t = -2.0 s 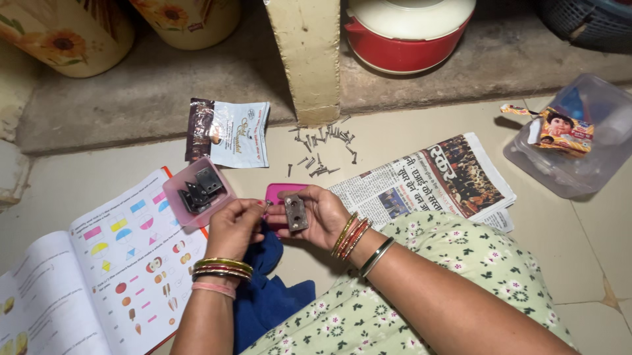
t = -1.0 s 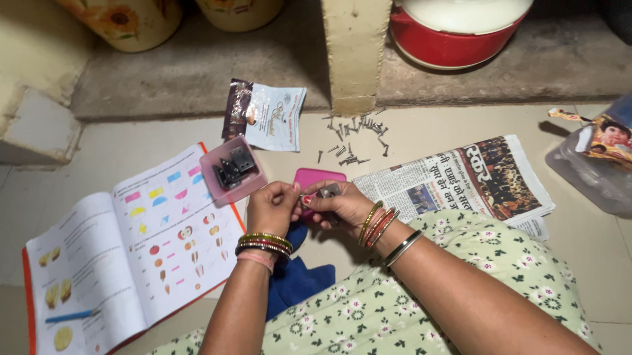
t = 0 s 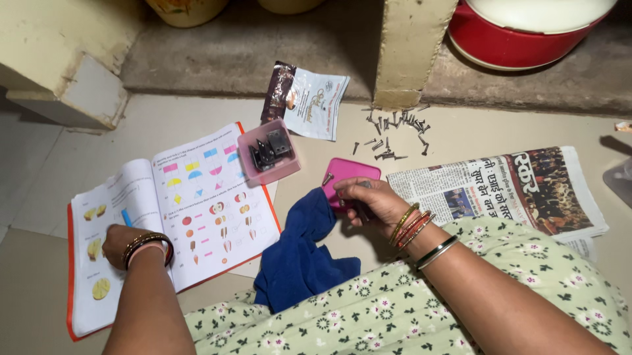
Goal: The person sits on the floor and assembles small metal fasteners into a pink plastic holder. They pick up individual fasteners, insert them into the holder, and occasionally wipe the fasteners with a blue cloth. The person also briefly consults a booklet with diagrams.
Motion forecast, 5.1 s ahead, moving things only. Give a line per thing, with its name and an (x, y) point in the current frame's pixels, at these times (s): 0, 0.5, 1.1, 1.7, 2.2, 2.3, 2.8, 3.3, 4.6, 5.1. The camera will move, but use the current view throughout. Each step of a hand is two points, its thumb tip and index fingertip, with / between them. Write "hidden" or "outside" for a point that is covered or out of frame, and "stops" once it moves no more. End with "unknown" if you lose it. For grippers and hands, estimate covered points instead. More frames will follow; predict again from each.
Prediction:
metal hinge: (361, 207) (360, 206) (359, 207) (361, 208) (361, 209) (361, 210) (361, 206) (354, 204) (346, 177) (349, 174)
blue pencil: (128, 221) (161, 207) (174, 202) (190, 190) (211, 180) (210, 180) (127, 225) (212, 168) stops
left hand: (144, 239)/(134, 238) (170, 193)/(169, 197) (184, 191)/(184, 194) (200, 180)/(201, 183) (219, 172)/(222, 173) (218, 173)/(221, 174) (158, 211)/(123, 239) (322, 197)/(322, 181) (334, 182)/(329, 176) (342, 186)/(342, 177)
right hand: (347, 190)/(337, 188) (344, 190)/(335, 188) (344, 189)/(336, 188) (344, 189)/(335, 188) (343, 189)/(336, 189) (344, 189)/(336, 189) (344, 186)/(336, 185) (336, 185)/(329, 183) (360, 165)/(346, 163) (345, 178)/(347, 159)

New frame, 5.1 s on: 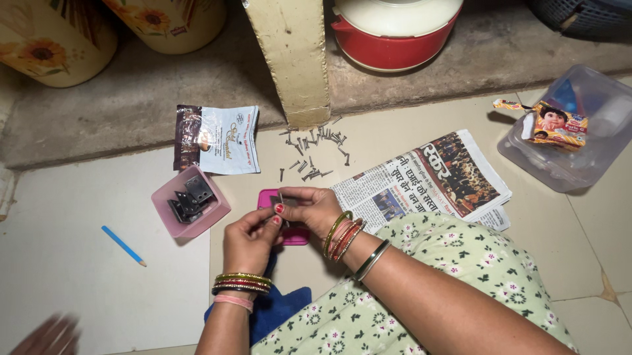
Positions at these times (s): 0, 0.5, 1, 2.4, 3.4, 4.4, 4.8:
metal hinge: (284, 207) (287, 212) (283, 206) (277, 206) (273, 214) stops
left hand: (278, 221)/(278, 212) (273, 222)/(273, 209) (269, 219)/(267, 205) (254, 206)/(255, 202) (257, 208)/(254, 206) (260, 207)/(259, 203) (257, 212)/(260, 201)
right hand: (280, 213)/(280, 191) (288, 206)/(292, 181) (282, 205)/(277, 192) (284, 207)/(272, 188) (278, 217)/(264, 192) (280, 217)/(263, 198) (280, 217)/(262, 192)

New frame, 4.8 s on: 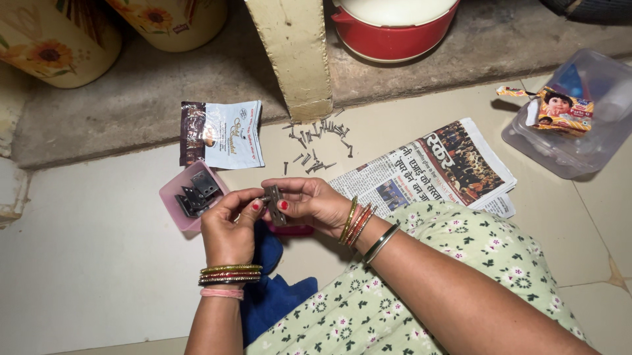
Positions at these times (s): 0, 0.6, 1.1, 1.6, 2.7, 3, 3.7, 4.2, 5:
left hand: (260, 203)/(261, 192) (262, 203)/(262, 196) (268, 211)/(265, 201) (260, 204)/(258, 194) (253, 199)/(261, 198) (258, 203)/(259, 196) (253, 195)/(267, 207) (260, 204)/(259, 193) (258, 198)/(265, 201)
right hand: (282, 207)/(264, 184) (276, 213)/(266, 185) (276, 208)/(271, 192) (279, 196)/(267, 195) stops

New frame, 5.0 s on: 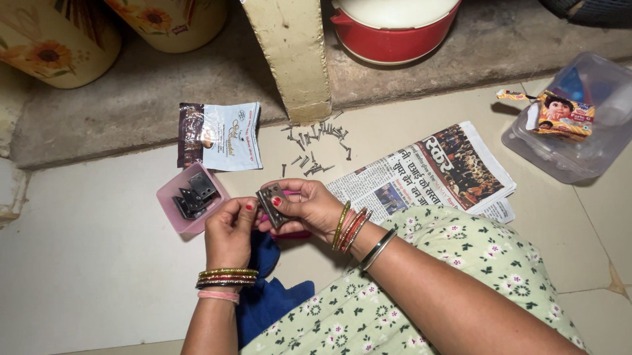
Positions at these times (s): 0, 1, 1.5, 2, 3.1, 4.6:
metal hinge: (274, 206) (267, 208) (269, 202) (273, 203) (266, 196) (272, 189)
left hand: (253, 201)/(260, 204) (249, 202)/(260, 202) (251, 204)/(251, 196) (263, 203)/(257, 198) (243, 191)/(253, 211) (262, 200)/(262, 194)
right hand: (276, 200)/(263, 192) (271, 205)/(258, 194) (273, 201)/(260, 195) (279, 198)/(276, 192) (279, 203)/(269, 190) (282, 195)/(279, 183)

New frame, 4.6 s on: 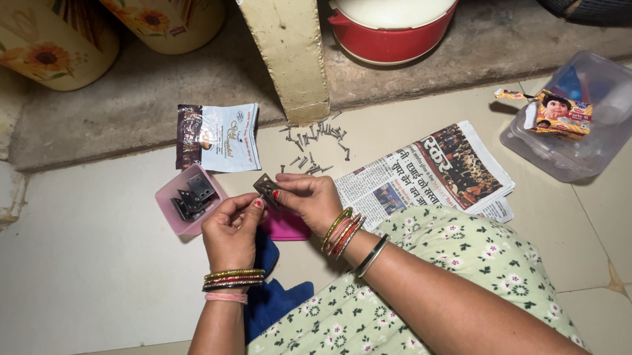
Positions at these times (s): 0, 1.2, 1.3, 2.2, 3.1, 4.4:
metal hinge: (269, 191) (265, 201) (268, 201) (267, 201) (258, 204) (269, 210)
left hand: (258, 202)/(258, 196) (255, 202)/(256, 197) (258, 203)/(258, 201) (281, 227)/(254, 187) (271, 224)/(250, 186) (248, 208)/(257, 210)
right hand: (278, 197)/(275, 185) (267, 217)/(268, 193) (269, 217)/(271, 194) (274, 210)/(268, 195) (268, 200)/(269, 191) (268, 212)/(253, 196)

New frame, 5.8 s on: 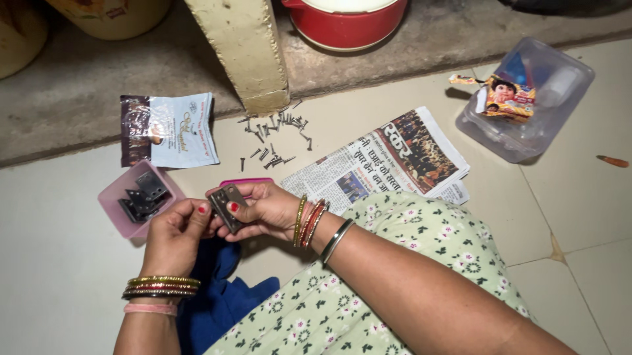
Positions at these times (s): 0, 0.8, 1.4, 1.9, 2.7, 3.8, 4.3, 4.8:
left hand: (208, 204)/(217, 212) (212, 216)/(209, 205) (216, 218)/(208, 212) (205, 207)/(206, 205) (204, 198)/(213, 217) (203, 201)/(214, 201) (198, 198)/(212, 212) (204, 198)/(208, 195)
right hand: (228, 212)/(210, 197) (234, 209)/(222, 193) (233, 210)/(221, 199) (229, 203)/(216, 193) (233, 208)/(223, 199) (229, 204)/(220, 196) stops

